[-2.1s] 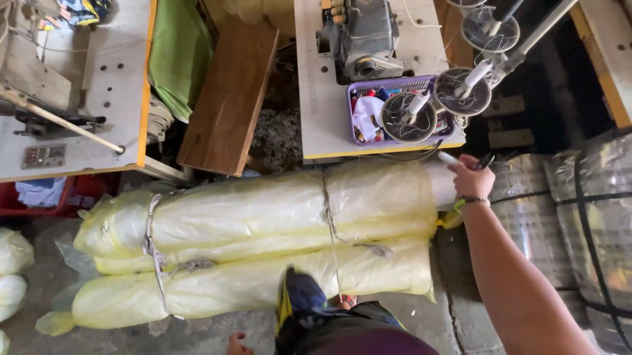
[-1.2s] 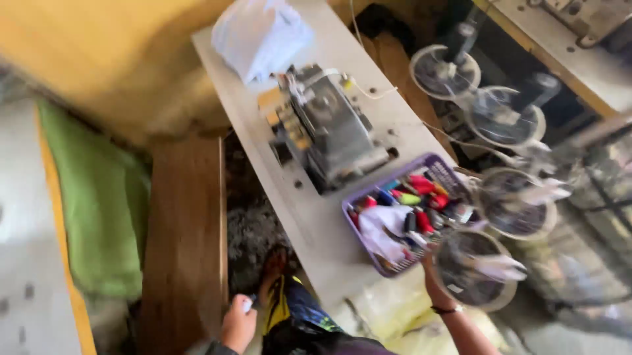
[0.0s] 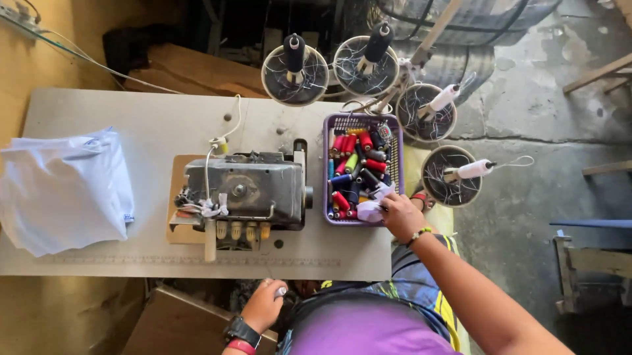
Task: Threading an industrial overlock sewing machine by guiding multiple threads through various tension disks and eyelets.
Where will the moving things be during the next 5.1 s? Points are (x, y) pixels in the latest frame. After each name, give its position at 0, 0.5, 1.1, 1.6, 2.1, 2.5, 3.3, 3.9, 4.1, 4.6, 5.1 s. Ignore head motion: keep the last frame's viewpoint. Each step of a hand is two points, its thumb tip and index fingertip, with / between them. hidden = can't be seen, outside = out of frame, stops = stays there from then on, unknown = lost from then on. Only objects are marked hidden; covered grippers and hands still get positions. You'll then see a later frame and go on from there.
black thread snips: hidden hidden hidden hidden hidden hidden (487, 60) (401, 127) (405, 121) (416, 103) (430, 79)
white thread spool: hidden hidden hidden (394, 133) outside (393, 24) (402, 35) (410, 46) stops
white thread spool: (281, 291) (287, 277) (279, 243) (362, 244) (263, 270) (293, 227) (322, 125) outside hidden hidden hidden
black thread spool: (378, 43) (378, 43) (378, 43) (378, 43) outside (402, 10) (456, 35) hidden hidden hidden hidden
small white cloth scrap: (373, 205) (378, 204) (412, 214) stops
left hand: (276, 297)/(287, 292) (289, 283)/(296, 272) (292, 247)/(296, 245) (393, 231)/(368, 246) (282, 251)/(269, 276) (321, 211)/(301, 234) (430, 22)/outside outside/(382, 21) (389, 50)/(406, 33) (360, 67)/(363, 62) (439, 30)/(438, 35)
right hand: (383, 211)/(381, 207) (377, 204)/(377, 205) (368, 198)/(365, 190) (376, 137)/(387, 125) (393, 5)/outside (369, 34)/(382, 36) (441, 35)/(456, 75) (377, 124)/(378, 137) (354, 169)/(368, 172) (375, 59)/(374, 53) (413, 71)/(406, 73)

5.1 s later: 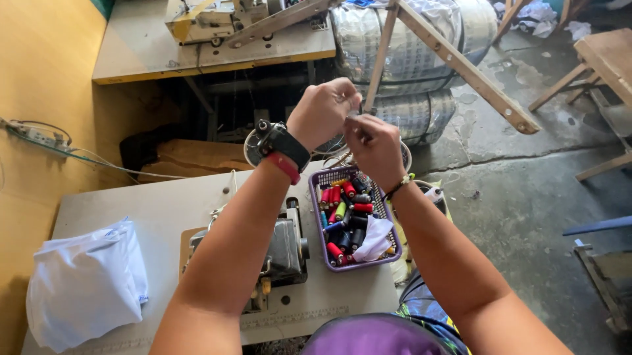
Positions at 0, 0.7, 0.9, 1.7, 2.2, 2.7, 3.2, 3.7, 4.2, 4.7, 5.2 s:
black thread snips: (361, 131) (382, 114) (385, 103) (378, 87) (372, 107) (384, 108) (399, 117) (370, 126) (343, 134) (346, 127) (391, 234)
left hand: (357, 97)/(358, 100) (343, 115)/(345, 120) (341, 106)/(343, 113) (351, 76)/(353, 77) (338, 93)/(342, 95) (325, 91)/(329, 96) (352, 120)/(347, 116) (334, 102)/(334, 101) (334, 98)/(335, 101) (337, 102)/(337, 104) (260, 185)/(250, 159)
right hand: (347, 127)/(342, 130) (347, 122)/(346, 106) (349, 109)/(349, 106) (352, 82)/(350, 83) (350, 121)/(349, 118) (357, 112)/(360, 120) (374, 117)/(373, 122) (359, 194)/(352, 186) (352, 137)/(334, 133) (353, 129)/(336, 123) (386, 217)/(384, 212)

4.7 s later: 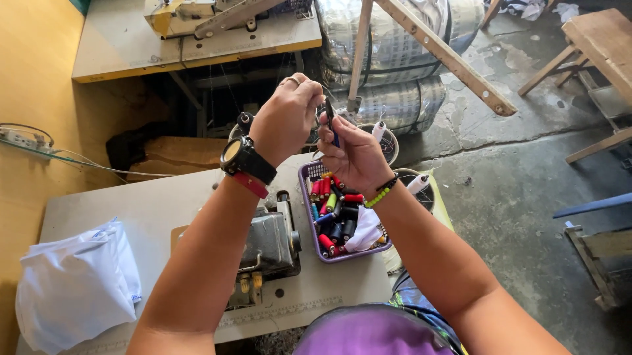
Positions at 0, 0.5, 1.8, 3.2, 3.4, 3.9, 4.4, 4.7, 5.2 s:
black thread snips: (331, 120) (381, 226) (421, 237) (248, 142) (256, 111) (320, 143) (311, 169) (269, 124) (281, 134)
white thread spool: hidden (236, 173) (229, 89) (243, 124) stops
black thread spool: (244, 120) (244, 120) (198, 81) (135, 228) (160, 226) hidden hidden hidden hidden
left hand: (320, 95)/(320, 97) (245, 183)/(233, 157) (243, 94)/(230, 86) (167, 203)/(161, 206) (194, 201)/(171, 201) (348, 248)/(327, 220) (252, 193)/(254, 187) (207, 167)/(208, 159) (199, 166)/(196, 159)
right hand: (338, 122)/(320, 117) (376, 209)/(374, 204) (418, 249)/(415, 238) (220, 185)/(237, 174) (214, 156)/(263, 142) (292, 158)/(296, 141) (270, 181)/(275, 190) (256, 131)/(263, 125) (275, 139)/(280, 140)

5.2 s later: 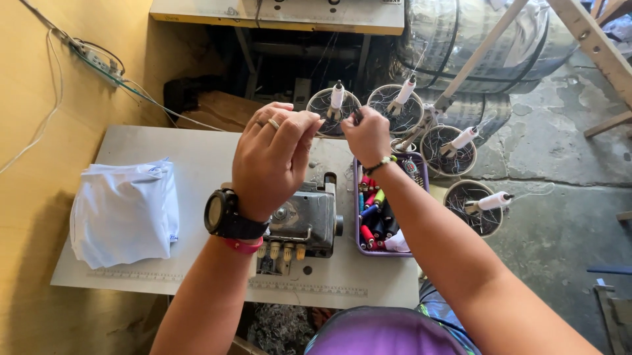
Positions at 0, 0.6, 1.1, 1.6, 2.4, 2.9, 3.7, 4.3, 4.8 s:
black thread snips: (357, 115) (345, 106) (381, 137) (475, 124) (422, 84) (429, 83) (427, 89) (429, 113) (418, 122)
left hand: (316, 126)/(316, 118) (327, 131)/(327, 124) (354, 111)/(355, 106) (386, 125)/(385, 138) (365, 85)/(376, 81) (373, 57)/(375, 57) (356, 73)/(354, 77) (368, 115)/(373, 111) (360, 102)/(364, 99)
right hand: (349, 119)/(353, 122) (341, 106)/(340, 103) (363, 138)/(359, 138) (440, 122)/(431, 115) (396, 66)/(391, 70) (389, 65)/(395, 45) (391, 99)/(389, 97) (396, 119)/(393, 118) (406, 139)/(407, 121)

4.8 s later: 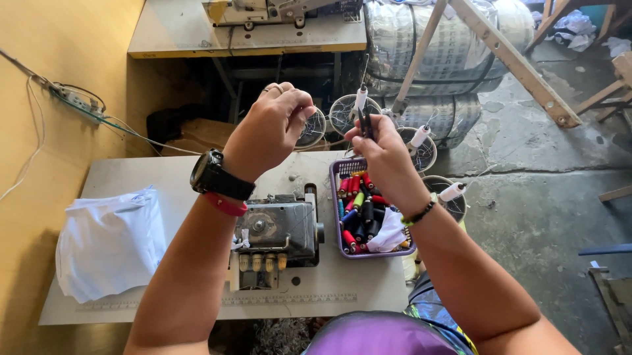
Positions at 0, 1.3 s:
black thread snips: (365, 124) (370, 291)
left hand: (308, 112)/(312, 109) (250, 175)/(248, 181)
right hand: (357, 141)/(357, 124) (368, 298)/(376, 298)

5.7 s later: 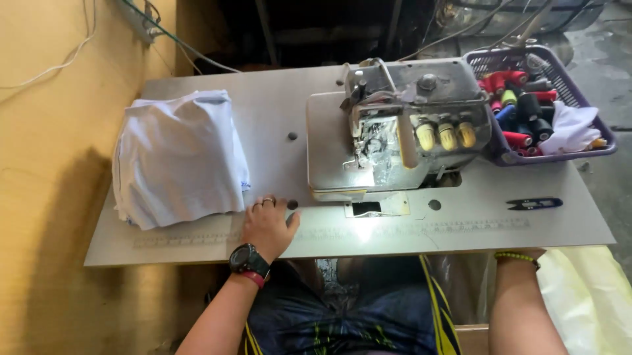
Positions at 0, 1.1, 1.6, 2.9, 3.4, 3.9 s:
left hand: (299, 214)/(284, 207) (339, 137)/(341, 136) (331, 139)/(335, 141) (336, 145)/(338, 150) (340, 147)/(342, 153) (352, 159)/(345, 163)
right hand: (601, 335)/(596, 329) (468, 133)/(472, 122) (478, 148)/(485, 123) (466, 143)/(469, 136) (474, 149)/(470, 140) (331, 109)/(357, 76)

